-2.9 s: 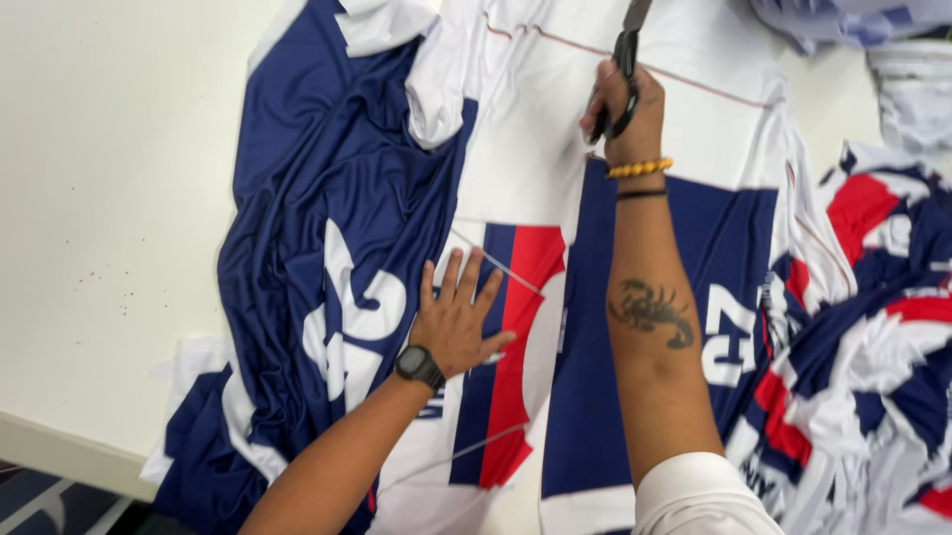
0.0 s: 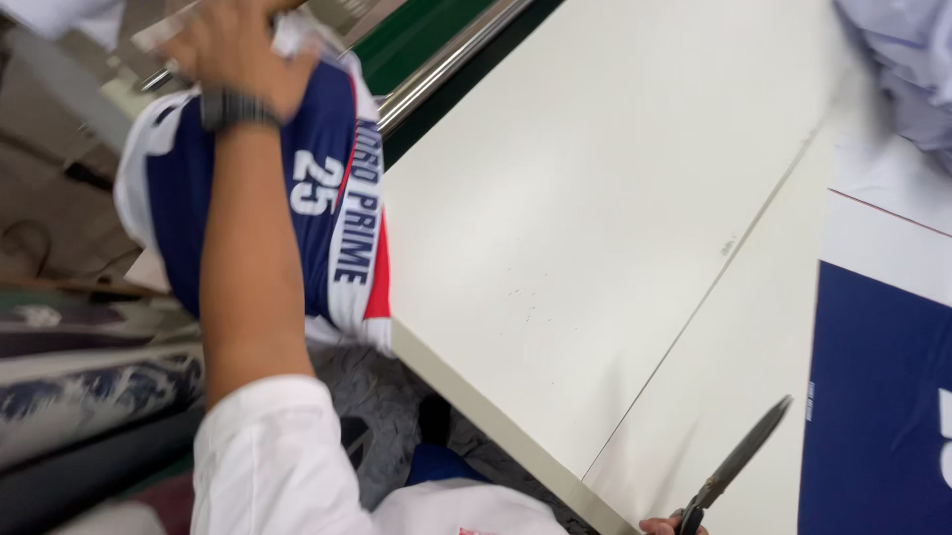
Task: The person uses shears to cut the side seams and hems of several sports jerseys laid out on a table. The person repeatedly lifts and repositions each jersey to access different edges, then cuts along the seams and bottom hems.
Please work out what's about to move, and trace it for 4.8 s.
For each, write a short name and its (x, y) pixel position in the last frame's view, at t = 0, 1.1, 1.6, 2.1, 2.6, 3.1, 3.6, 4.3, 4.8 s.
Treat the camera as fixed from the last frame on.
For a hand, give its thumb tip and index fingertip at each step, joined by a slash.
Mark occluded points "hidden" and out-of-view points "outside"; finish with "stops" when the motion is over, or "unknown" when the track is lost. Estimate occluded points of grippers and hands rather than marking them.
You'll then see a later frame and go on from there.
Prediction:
black-handled shears: (717, 483) outside outside outside outside outside (784, 466) outside hidden
printed jersey fabric sheet with number 30: (885, 357) (919, 489) outside (743, 399) (757, 377) (746, 397) (772, 432) (717, 433) (707, 377)
left hand: (320, 49)/(270, 1) outside/(865, 532) (714, 523)/(761, 474) (642, 359)/(645, 300) (587, 519)/(589, 516) (578, 505)/(560, 473) outside outside (491, 499)/(506, 483)
right hand: (646, 444)/(653, 449) outside outside outside outside outside (800, 481)/(833, 476) outside outside

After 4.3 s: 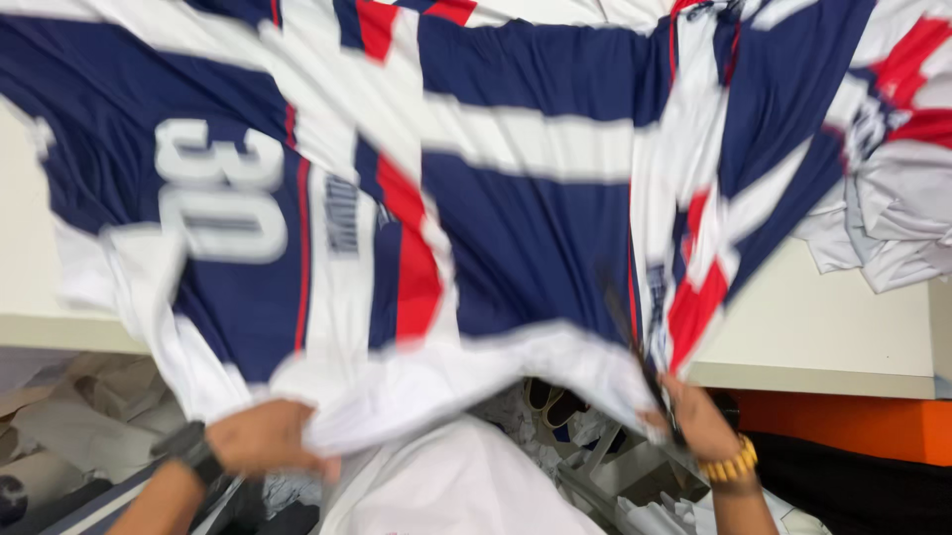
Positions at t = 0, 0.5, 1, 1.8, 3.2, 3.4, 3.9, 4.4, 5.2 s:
black-handled shears: (646, 364) hidden hidden (803, 256) (534, 488) (527, 431) (523, 450) (653, 272) (765, 363)
printed jersey fabric sheet with number 30: (431, 215) (399, 168) (480, 129) (525, 168) (538, 225) (547, 237) (555, 240) (563, 189) (509, 218)
left hand: (327, 458)/(308, 432) (241, 395)/(267, 375) (134, 223)/(134, 191) (517, 283)/(526, 266) (514, 335)/(521, 328) (518, 340)/(524, 334) (521, 346)/(523, 339) (363, 183)/(353, 135) (270, 380)/(259, 353)
right hand: (634, 403)/(637, 371) (782, 225)/(813, 201) unknown

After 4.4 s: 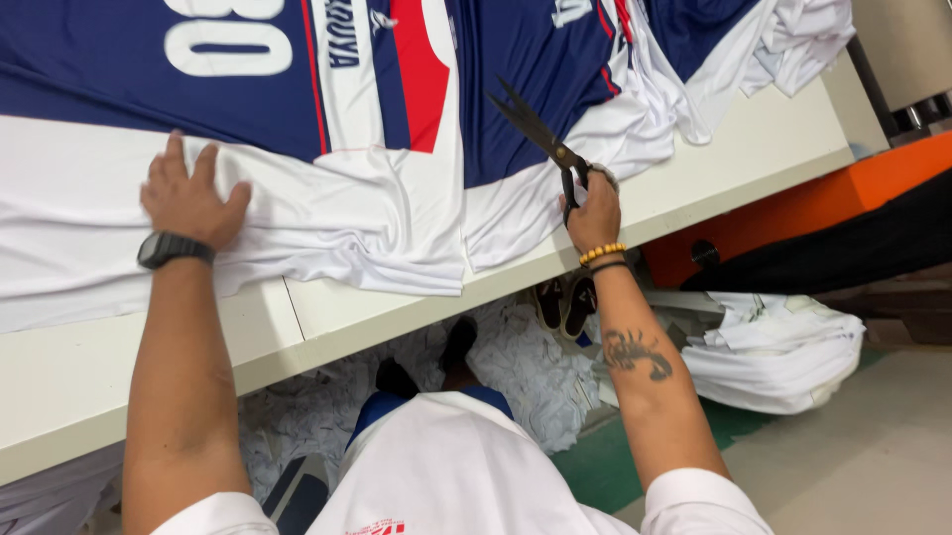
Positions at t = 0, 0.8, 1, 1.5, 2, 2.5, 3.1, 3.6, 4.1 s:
black-handled shears: (559, 153) (690, 189) (638, 241) (593, 301) (520, 30) (561, 67) (630, 278) (538, 363) (527, 354)
printed jersey fabric sheet with number 30: (439, 111) (400, 161) (388, 169) (406, 150) (362, 155) (342, 133) (409, 188) (409, 188) (436, 206)
left hand: (250, 190)/(217, 149) (246, 402)/(228, 386) (296, 390)/(265, 347) (250, 195)/(182, 171) (260, 88)/(208, 66) (318, 149)/(251, 103) (474, 366)/(467, 336) (453, 296)/(449, 286) (461, 289)/(470, 300)
right hand: (562, 199)/(583, 176) (663, 246)/(684, 235) (619, 299)/(619, 289) (575, 355)/(592, 337) (527, 91)/(558, 52) (555, 126)/(591, 86) (610, 320)/(636, 299) (549, 410)/(542, 398) (533, 397)/(527, 384)

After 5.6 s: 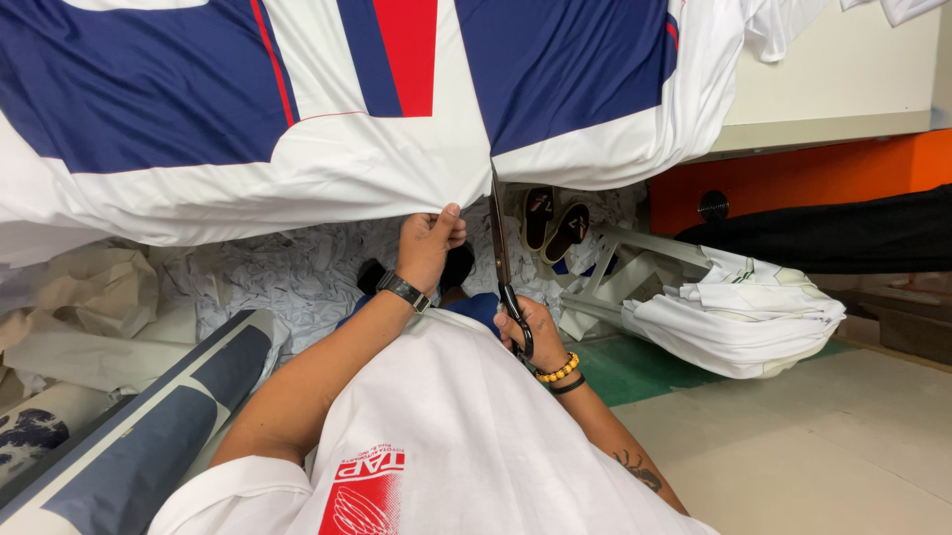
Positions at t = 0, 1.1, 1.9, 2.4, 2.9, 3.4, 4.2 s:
black-handled shears: (503, 267) (511, 233) (511, 231) (505, 229) (496, 188) (494, 184) (490, 154)
left hand: (455, 205)/(459, 223) (456, 208)/(461, 225) (459, 209)/(463, 227) (454, 180)/(422, 141) (434, 160)/(394, 100) stops
right hand: (496, 317)/(501, 323) (518, 266)/(508, 281) (508, 267)/(516, 289) (512, 264)/(504, 285) (502, 217)/(497, 244) (496, 218)/(500, 245) (499, 173)/(495, 207)

